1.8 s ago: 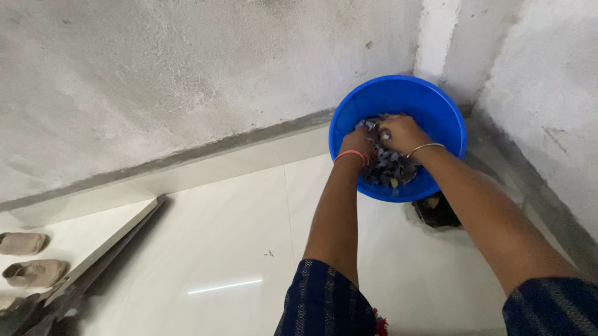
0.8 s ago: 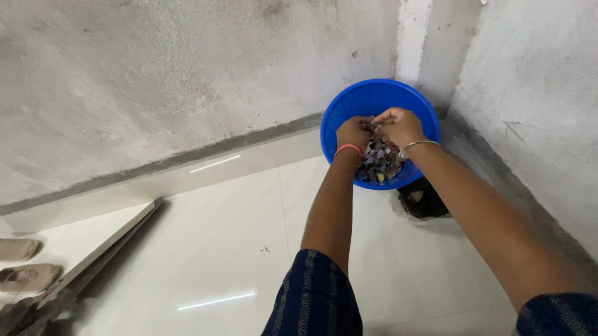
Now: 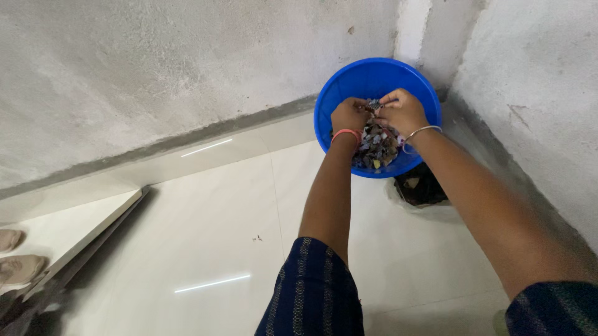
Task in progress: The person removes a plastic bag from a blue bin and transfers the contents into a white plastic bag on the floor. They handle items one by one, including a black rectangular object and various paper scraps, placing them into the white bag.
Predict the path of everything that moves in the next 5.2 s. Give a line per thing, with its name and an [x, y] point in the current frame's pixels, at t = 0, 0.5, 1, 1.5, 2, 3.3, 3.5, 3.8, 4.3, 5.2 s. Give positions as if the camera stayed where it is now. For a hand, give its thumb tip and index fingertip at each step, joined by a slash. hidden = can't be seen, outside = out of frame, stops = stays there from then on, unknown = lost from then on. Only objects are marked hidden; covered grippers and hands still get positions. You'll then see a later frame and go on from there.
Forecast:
handful of torn paper scraps: [372, 109] [387, 109] [407, 113] [440, 140] [444, 178] hidden hidden hidden hidden hidden
handful of torn paper scraps: hidden hidden hidden hidden hidden hidden hidden hidden [354, 134] [373, 127]
left hand: [366, 112]/[365, 103] [380, 112]/[382, 100] [399, 109]/[397, 106] [433, 143]/[430, 141] [439, 143]/[436, 140] [363, 175]/[362, 178] [364, 181]/[362, 185] [362, 198]/[366, 191] [385, 198]/[386, 165] [362, 121]/[354, 122]
right hand: [379, 112]/[382, 103] [393, 108]/[387, 100] [412, 107]/[406, 104] [446, 147]/[446, 139] [444, 149]/[446, 143] [390, 161]/[384, 162] [384, 169]/[381, 169] [358, 158]/[344, 143] [359, 139]/[360, 136] [382, 133]/[381, 129]

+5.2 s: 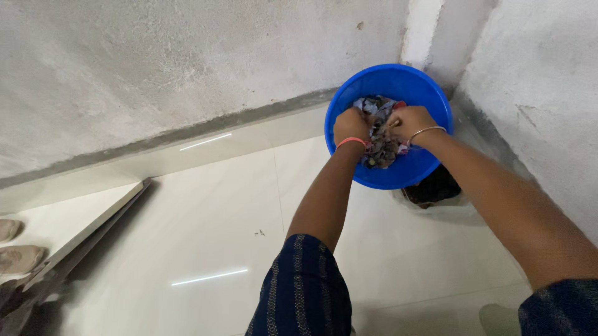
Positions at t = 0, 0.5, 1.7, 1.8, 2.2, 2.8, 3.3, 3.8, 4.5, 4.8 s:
handful of torn paper scraps: [383, 126] [386, 124] [457, 134] [454, 141] [442, 164] [424, 197] stops
handful of torn paper scraps: hidden hidden hidden hidden hidden hidden hidden hidden [388, 124] [400, 116]
left hand: [370, 120]/[362, 121] [387, 131]/[384, 126] [453, 143]/[442, 97] [464, 148]/[460, 110] [448, 180]/[446, 153] [417, 180]/[417, 172] [403, 191]/[400, 168] [377, 140]/[375, 137] [381, 126]/[381, 127] [395, 123]/[386, 123]
right hand: [390, 133]/[389, 128] [389, 127]/[388, 121] [452, 144]/[452, 135] [460, 147]/[462, 138] [470, 173]/[476, 162] [453, 164]/[454, 152] [426, 119]/[426, 108] [364, 155]/[360, 150] [391, 123]/[383, 117] [406, 118]/[398, 106]

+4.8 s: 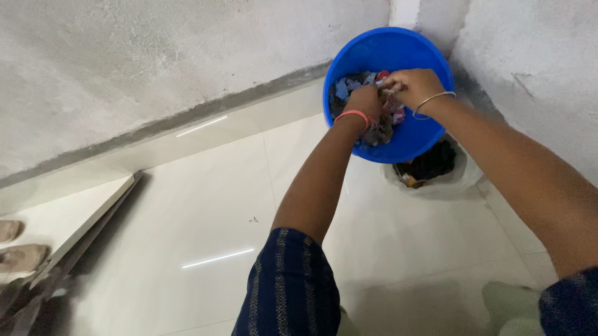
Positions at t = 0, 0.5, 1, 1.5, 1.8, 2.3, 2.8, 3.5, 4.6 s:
handful of torn paper scraps: [389, 92] [410, 97] [426, 107] [450, 145] [448, 141] [417, 180] hidden hidden hidden
handful of torn paper scraps: hidden hidden hidden hidden hidden hidden hidden [392, 102] [448, 149]
left hand: [384, 100]/[376, 99] [410, 95]/[396, 93] [419, 108]/[413, 106] [443, 145]/[443, 138] [439, 135]/[436, 131] [428, 125]/[427, 123] [385, 113]/[385, 112] [382, 108]/[376, 104] [443, 140]/[445, 133]
right hand: [394, 94]/[384, 81] [415, 104]/[409, 87] [427, 106]/[422, 103] [451, 148]/[450, 145] [445, 148]/[447, 145] [460, 129]/[461, 120] [386, 129]/[387, 123] [394, 107]/[391, 97] [460, 163]/[465, 149]

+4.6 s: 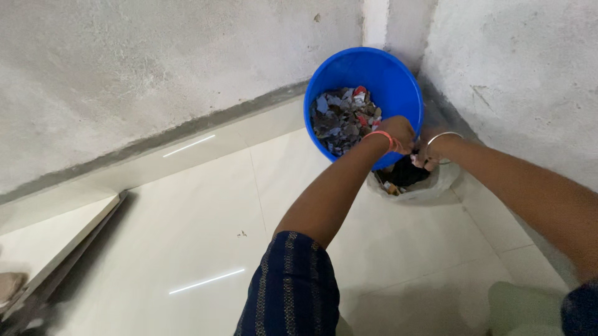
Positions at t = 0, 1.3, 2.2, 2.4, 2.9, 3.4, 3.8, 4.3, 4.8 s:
handful of torn paper scraps: [418, 157] [384, 184] hidden hidden hidden hidden hidden hidden hidden
handful of torn paper scraps: hidden [360, 117] [423, 148] [425, 152] [393, 189] hidden hidden hidden hidden
handful of torn paper scraps: hidden hidden hidden hidden hidden hidden [366, 128] [375, 115] [413, 128]
left hand: [412, 148]/[414, 142] [357, 117]/[349, 119] [406, 152]/[401, 142] [395, 150]/[393, 141] [372, 127]/[365, 127] [364, 140]/[361, 140] [362, 138]/[361, 134] [373, 122]/[369, 125] [415, 127]/[419, 131]
right hand: [430, 169]/[434, 157] [361, 115]/[360, 110] [425, 147]/[422, 141] [433, 154]/[430, 148] [396, 113]/[396, 112] [360, 138]/[358, 135] [362, 143]/[358, 139] [376, 120]/[375, 112] [415, 125]/[409, 120]

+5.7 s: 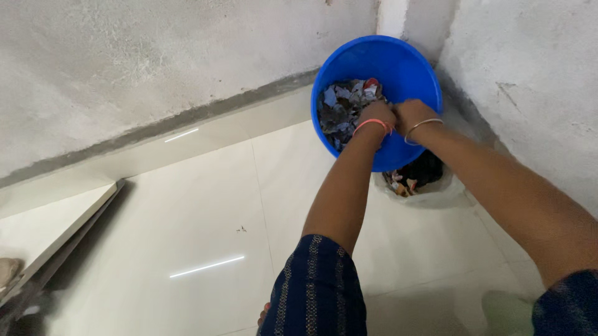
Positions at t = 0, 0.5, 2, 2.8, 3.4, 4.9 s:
handful of torn paper scraps: hidden hidden [425, 122] [404, 187] hidden hidden
left hand: [391, 112]/[385, 114] [375, 124]/[372, 126] [425, 127]/[414, 118] [413, 115]/[409, 116] [370, 113]/[366, 116] [420, 140]/[416, 134]
right hand: [396, 120]/[395, 114] [366, 142]/[366, 132] [431, 122]/[423, 117] [446, 106]/[449, 107] [360, 141]/[358, 135] [435, 144]/[432, 141]

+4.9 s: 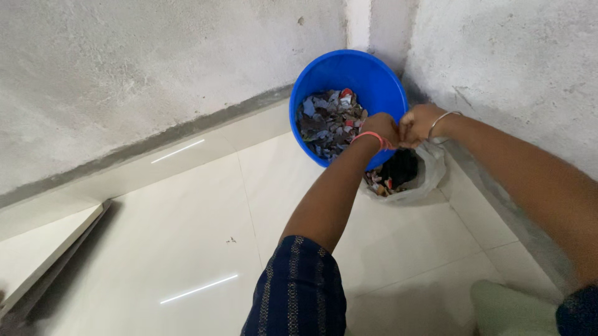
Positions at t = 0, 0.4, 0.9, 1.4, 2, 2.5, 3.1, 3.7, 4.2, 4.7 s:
handful of torn paper scraps: [403, 142] [413, 161] hidden hidden hidden hidden hidden hidden hidden hidden
handful of torn paper scraps: hidden hidden hidden [358, 116] [359, 110] [381, 117] [413, 164] [385, 190] stops
left hand: [395, 142]/[391, 137] [385, 121]/[382, 122] [352, 113]/[348, 116] [349, 115]/[348, 116] [357, 109]/[353, 106] [376, 110]/[371, 113] [415, 169]/[405, 163] [399, 124]/[390, 118] [356, 125]/[353, 126] [350, 117]/[347, 118]
right hand: [407, 144]/[405, 141] [414, 145]/[419, 136] [357, 135]/[359, 132] [350, 126]/[350, 120] [366, 112]/[361, 103] [389, 118]/[379, 108] [415, 165]/[413, 163] [402, 113]/[403, 112] [344, 159]/[343, 145] [347, 144]/[347, 136]

